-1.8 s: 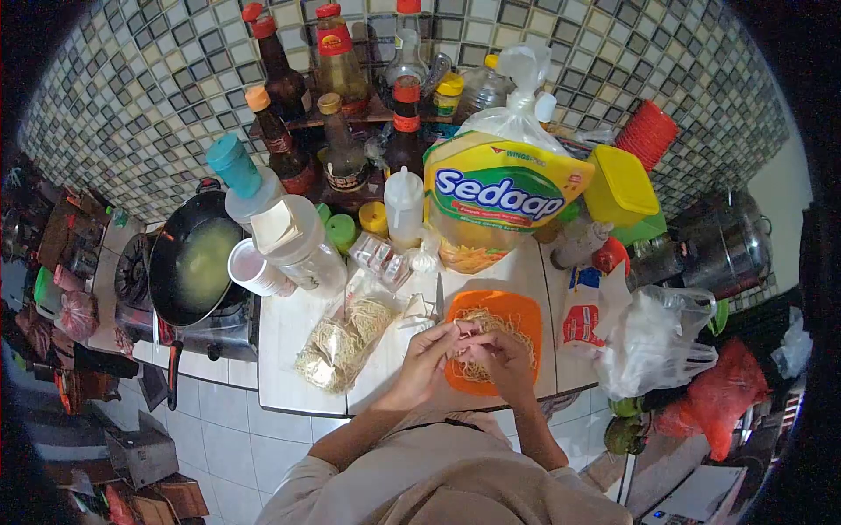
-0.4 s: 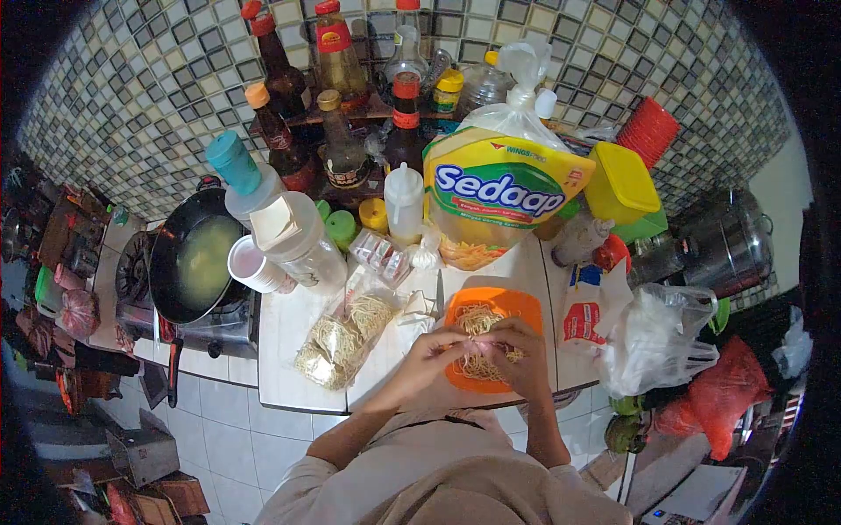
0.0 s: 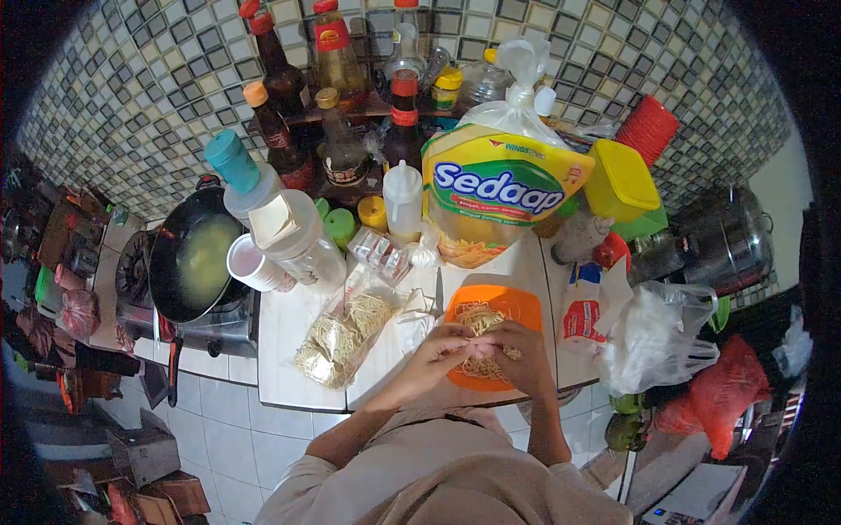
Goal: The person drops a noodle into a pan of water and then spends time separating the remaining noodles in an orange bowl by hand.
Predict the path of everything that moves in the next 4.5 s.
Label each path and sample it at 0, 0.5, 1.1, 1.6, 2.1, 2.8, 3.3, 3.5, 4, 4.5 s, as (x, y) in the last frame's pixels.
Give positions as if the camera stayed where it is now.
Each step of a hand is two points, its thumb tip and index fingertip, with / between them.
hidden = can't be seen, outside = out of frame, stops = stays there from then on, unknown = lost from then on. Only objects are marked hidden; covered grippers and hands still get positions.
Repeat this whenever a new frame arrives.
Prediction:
pale yellow noodle strand: (476, 344) (469, 341) (460, 331) (468, 345) (476, 344) (462, 333) (479, 352) (474, 342) (466, 337) (459, 329)
left hand: (468, 350)/(477, 349) (466, 344)/(475, 347) (456, 333)/(468, 330) (462, 343)/(469, 343) (462, 347)/(469, 344) (458, 331)/(464, 326) (474, 356)/(483, 357) (470, 346)/(481, 347) (455, 333)/(473, 336) (458, 333)/(465, 326)
right hand: (483, 349)/(479, 340) (483, 349)/(474, 338) (466, 356)/(465, 348) (478, 355)/(479, 346) (487, 356)/(489, 342) (472, 354)/(470, 343) (488, 346)/(488, 332) (487, 338)/(486, 330) (477, 340)/(476, 329) (473, 348)/(475, 336)

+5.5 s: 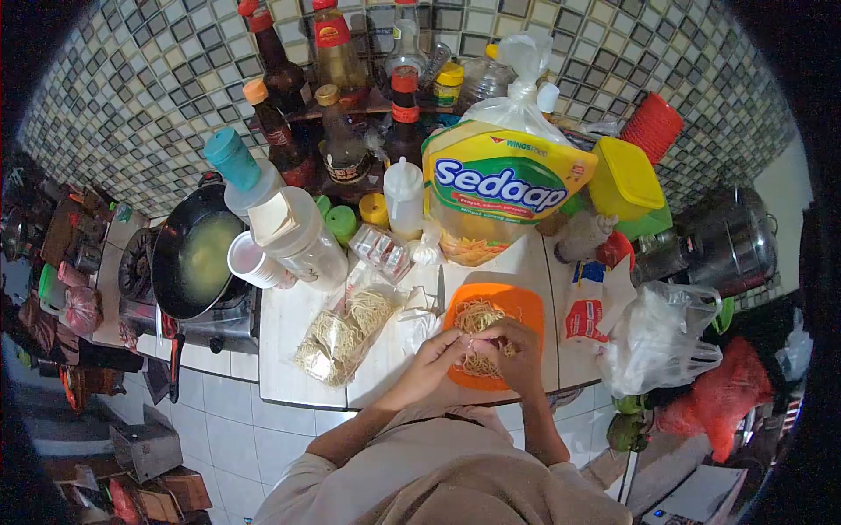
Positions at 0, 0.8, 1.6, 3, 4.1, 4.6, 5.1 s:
pale yellow noodle strand: (469, 343) (171, 257) hidden hidden hidden hidden hidden
pale yellow noodle strand: hidden hidden (488, 329) (516, 327) (537, 316) (530, 330) (506, 323)
left hand: (465, 341)/(474, 351) (175, 248)/(170, 250) (472, 336)/(475, 326) (497, 340)/(498, 315) (495, 347)/(493, 339) (514, 352)/(519, 334) (468, 359)/(481, 365)
right hand: (475, 344)/(478, 336) (493, 324)/(490, 317) (502, 336)/(503, 329) (535, 322)/(539, 315) (586, 312)/(587, 306) (553, 320)/(554, 308) (545, 294)/(542, 287)

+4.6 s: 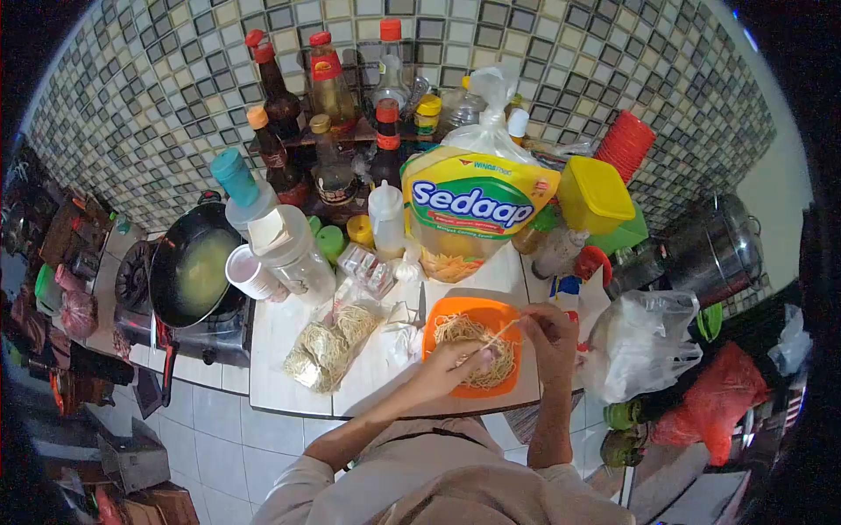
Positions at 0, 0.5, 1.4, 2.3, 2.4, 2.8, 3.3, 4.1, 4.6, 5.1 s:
pale yellow noodle strand: (501, 333) (478, 327) (493, 369) (447, 373) (457, 371) (463, 341) (447, 320) (458, 340) (233, 318) (182, 278)
left hand: (486, 354)/(492, 338) (442, 358)/(455, 365) (485, 379)/(495, 372) (441, 369)/(447, 350) (458, 374)/(463, 363) (457, 341)/(472, 333) (443, 317)/(448, 303) (456, 348)/(463, 350) (212, 312)/(235, 320) (187, 269)/(186, 279)
right hand: (522, 322)/(522, 312) (515, 301)/(513, 295) (501, 358)/(502, 349) (468, 399)/(466, 389) (473, 386)/(469, 377) (480, 330)/(474, 319) (467, 340)/(463, 328) (464, 339)/(462, 333) (484, 325)/(478, 320) (486, 321)/(481, 315)

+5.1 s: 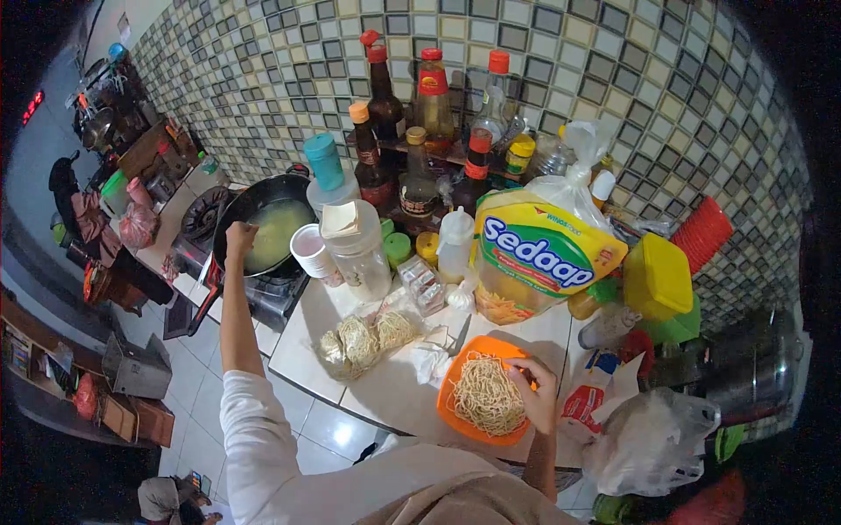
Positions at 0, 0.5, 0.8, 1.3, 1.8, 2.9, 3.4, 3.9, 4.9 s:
pale yellow noodle strand: hidden hidden hidden (504, 381) (526, 383) (466, 357) (479, 386) (467, 366) (494, 387)
left hand: (257, 227)/(252, 234) (258, 217)/(259, 216) (362, 303)/(368, 302) (496, 390)/(499, 375) (494, 401)/(498, 399) (433, 345)/(448, 331) (470, 380)/(480, 372) (456, 372)/(473, 365) (482, 397)/(494, 400)
right hand: (513, 371)/(510, 362) (508, 378)/(510, 365) (492, 389)/(494, 371) (510, 384)/(510, 375) (562, 370)/(558, 366) (510, 392)/(510, 384) (506, 406)/(507, 397) (516, 383)/(517, 377) (511, 391)/(509, 384)

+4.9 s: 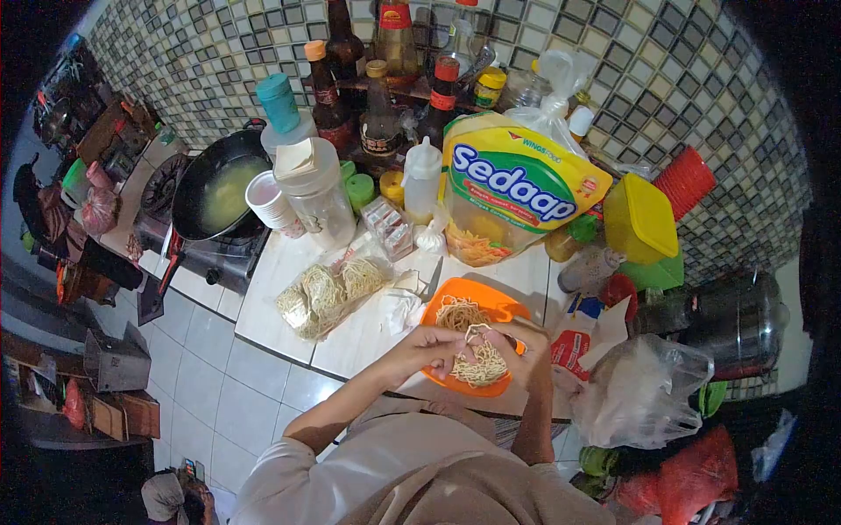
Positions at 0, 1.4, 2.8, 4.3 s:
left hand: (462, 343)/(476, 347) (458, 332)/(463, 322) (458, 343)/(466, 349) (476, 329)/(480, 316)
right hand: (494, 336)/(491, 328) (472, 338)/(462, 333) (474, 339)/(478, 328) (489, 326)/(483, 318)

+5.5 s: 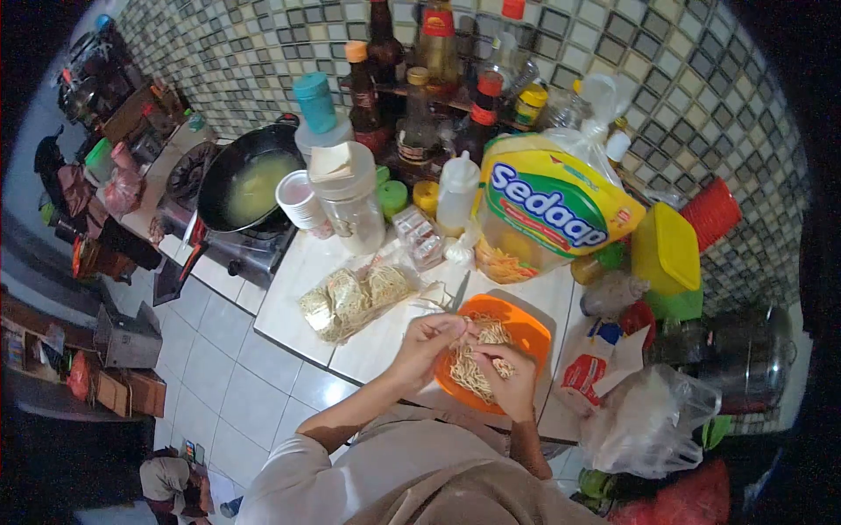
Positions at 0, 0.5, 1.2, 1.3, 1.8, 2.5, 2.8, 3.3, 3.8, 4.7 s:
pale yellow noodle strand: (468, 332) (230, 180) hidden hidden hidden hidden hidden hidden hidden hidden
pale yellow noodle strand: hidden hidden hidden hidden (498, 335) (494, 340) (501, 330) (528, 339) (518, 352) (532, 352)
left hand: (459, 326)/(471, 329) (229, 182)/(226, 179) (334, 255)/(336, 249) (398, 291)/(401, 286) (482, 350)/(487, 329) (481, 343)/(477, 337) (484, 333)/(485, 326) (483, 334)/(491, 325) (501, 351)/(508, 349) (498, 382)/(507, 379)
right hand: (477, 358)/(478, 349) (510, 348)/(509, 337) (488, 349)/(495, 327) (490, 346)/(493, 338) (510, 339)/(514, 335) (497, 347)/(506, 346) (521, 337)/(524, 334) (555, 343)/(550, 340) (536, 350)/(530, 345) (567, 332)/(559, 329)

